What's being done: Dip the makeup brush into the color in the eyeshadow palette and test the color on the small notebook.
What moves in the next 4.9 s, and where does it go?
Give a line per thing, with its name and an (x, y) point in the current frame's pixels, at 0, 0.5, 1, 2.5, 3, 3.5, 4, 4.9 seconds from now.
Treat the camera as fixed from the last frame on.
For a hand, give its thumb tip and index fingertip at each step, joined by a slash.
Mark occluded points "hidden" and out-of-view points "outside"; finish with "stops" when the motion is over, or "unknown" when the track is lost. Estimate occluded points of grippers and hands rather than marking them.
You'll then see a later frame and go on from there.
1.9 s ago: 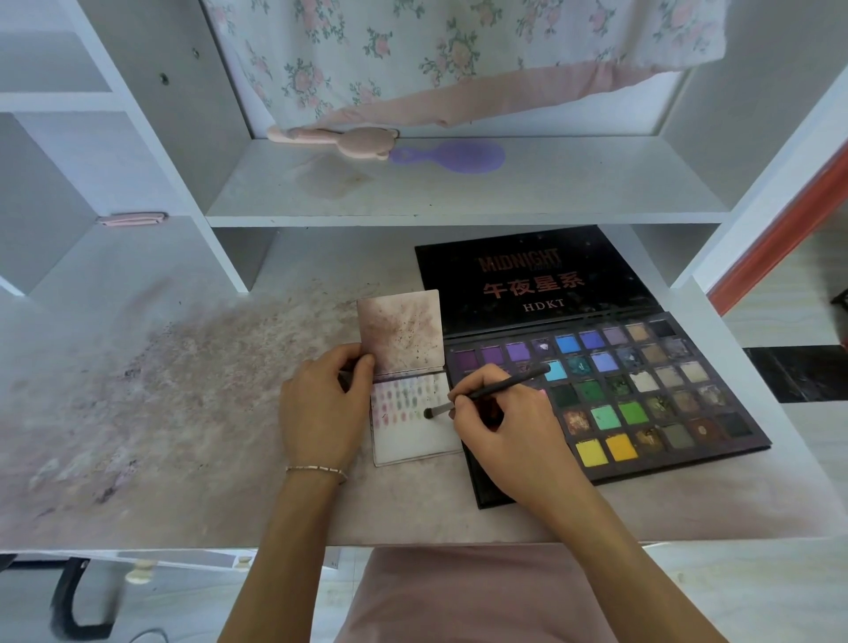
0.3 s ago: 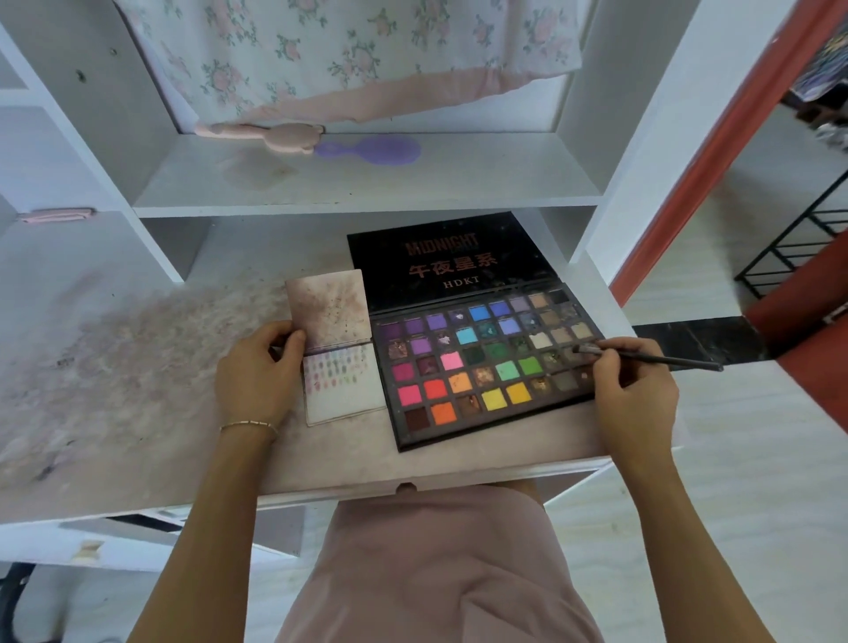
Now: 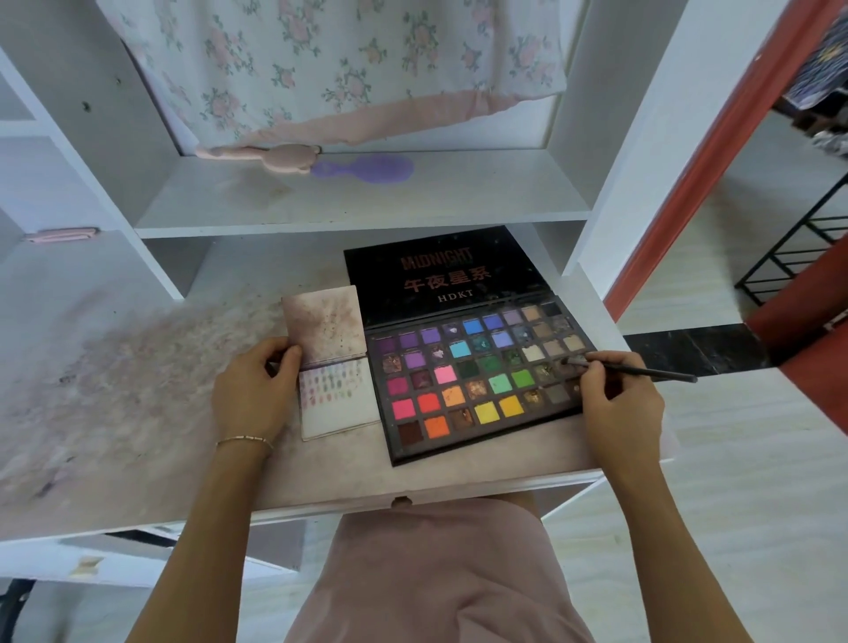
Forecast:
black makeup brush: (629, 369) (629, 369) (579, 366) (406, 368) (405, 369) (404, 368) (404, 369) (619, 360)
right hand: (590, 362)/(587, 358) (590, 361)/(586, 358) (532, 363)/(528, 360) (374, 376)/(369, 377) (373, 377)/(369, 378) (374, 376)/(370, 377) (375, 377)/(369, 379) (580, 351)/(572, 343)

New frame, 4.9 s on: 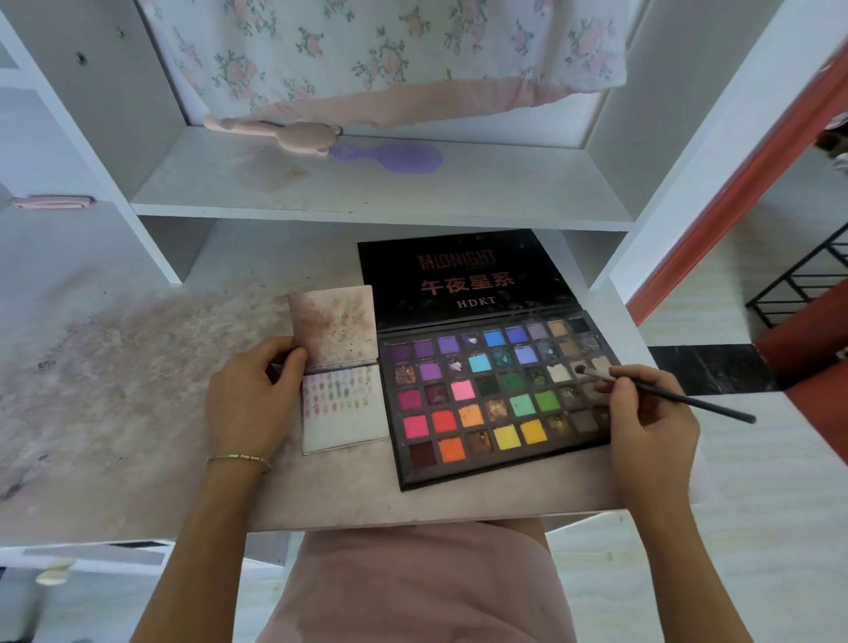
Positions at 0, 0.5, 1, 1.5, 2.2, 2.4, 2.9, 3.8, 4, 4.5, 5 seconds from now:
black makeup brush: (662, 394) (694, 403) (682, 399) (561, 408) (432, 378) (428, 379) (430, 382) (470, 381) (495, 399) (509, 383) (509, 442)
left hand: (295, 346)/(301, 339) (297, 350)/(299, 341) (296, 349)/(298, 340) (298, 350)/(302, 340) (298, 348)/(306, 341) (297, 348)/(305, 341) (297, 347)/(304, 339) (298, 345)/(306, 339) (298, 346)/(304, 338) (306, 352)/(316, 348) (306, 351)/(314, 347)
right hand: (615, 378)/(611, 371) (653, 391)/(646, 380) (642, 386)/(636, 380) (510, 399)/(505, 393) (396, 381)/(392, 388) (393, 383)/(388, 387) (392, 387)/(384, 389) (426, 373)/(411, 369) (453, 383)/(436, 376) (467, 374)/(454, 363) (465, 432)/(449, 430)

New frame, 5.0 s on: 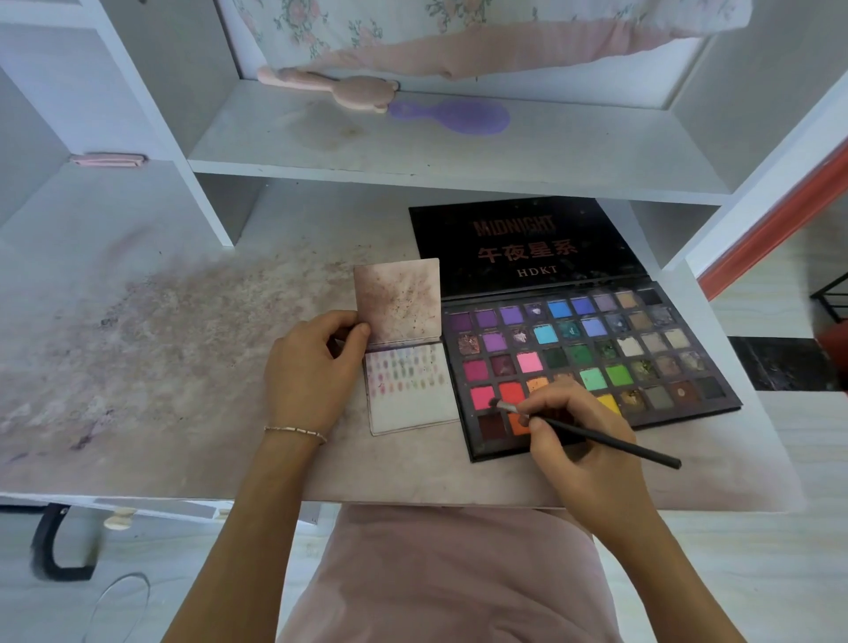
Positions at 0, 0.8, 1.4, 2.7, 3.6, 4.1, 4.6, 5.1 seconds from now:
black makeup brush: (583, 432) (580, 436) (586, 432) (444, 395) (441, 396) (440, 395) (529, 385) (617, 394)
right hand: (532, 418)/(515, 415) (523, 431)/(516, 435) (528, 428)/(521, 435) (406, 401)/(404, 403) (406, 401)/(404, 403) (404, 401)/(402, 403) (478, 371)/(459, 359) (566, 396)/(550, 397)

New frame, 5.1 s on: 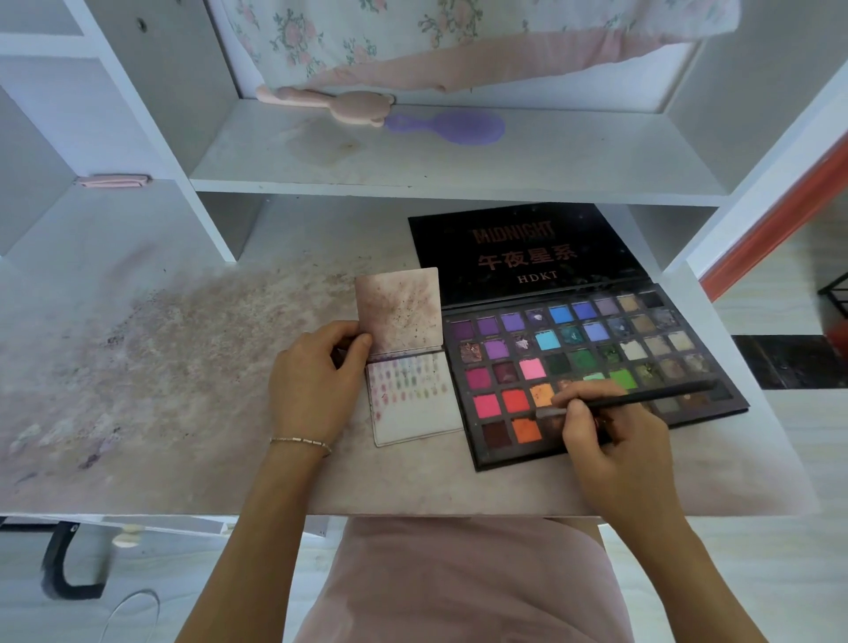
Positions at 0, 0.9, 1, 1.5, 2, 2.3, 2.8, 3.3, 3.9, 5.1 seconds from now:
black makeup brush: (620, 399) (594, 401) (598, 397) (560, 374) (453, 392) (450, 397) (449, 396) (449, 396) (498, 386) (642, 399)
right hand: (569, 402)/(553, 404) (548, 413)/(537, 419) (556, 409)/(542, 414) (509, 381)/(503, 388) (411, 401)/(406, 403) (410, 408)/(405, 411) (410, 405)/(405, 407) (410, 405)/(405, 408) (449, 383)/(433, 376) (583, 409)/(576, 418)

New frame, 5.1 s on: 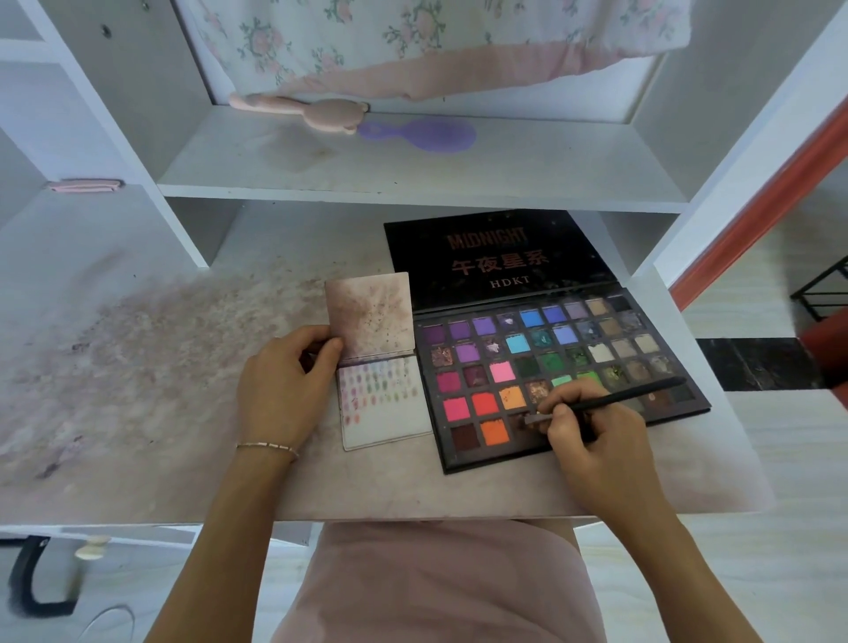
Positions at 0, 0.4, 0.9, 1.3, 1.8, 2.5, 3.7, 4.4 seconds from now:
black makeup brush: (603, 400) (600, 395) (556, 392) (432, 388) (426, 395) (426, 394) (609, 384) (624, 397)
right hand: (548, 411)/(540, 420) (551, 407)/(541, 415) (506, 396)/(496, 404) (391, 394)/(388, 394) (388, 405)/(382, 406) (389, 403)/(384, 404) (554, 375)/(538, 370) (567, 396)/(562, 409)

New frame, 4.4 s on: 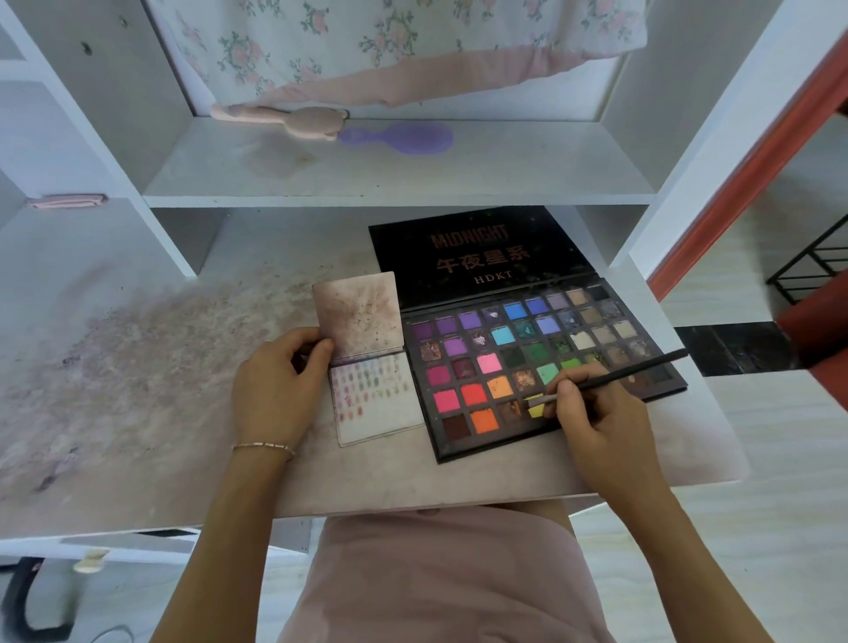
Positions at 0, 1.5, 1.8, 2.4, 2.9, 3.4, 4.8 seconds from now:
black makeup brush: (604, 379) (453, 374) (430, 383) (427, 387) (426, 384) (453, 371) (636, 352)
left hand: (322, 337)/(327, 330) (325, 339)/(329, 330) (324, 340)/(331, 332) (326, 339)/(331, 332) (325, 337)/(332, 332) (324, 338)/(331, 330) (318, 317)/(325, 316)
right hand: (551, 382)/(546, 394) (408, 381)/(410, 384) (390, 387)/(389, 393) (389, 391)/(387, 395) (389, 389)/(387, 393) (411, 365)/(397, 358) (594, 356)/(575, 362)

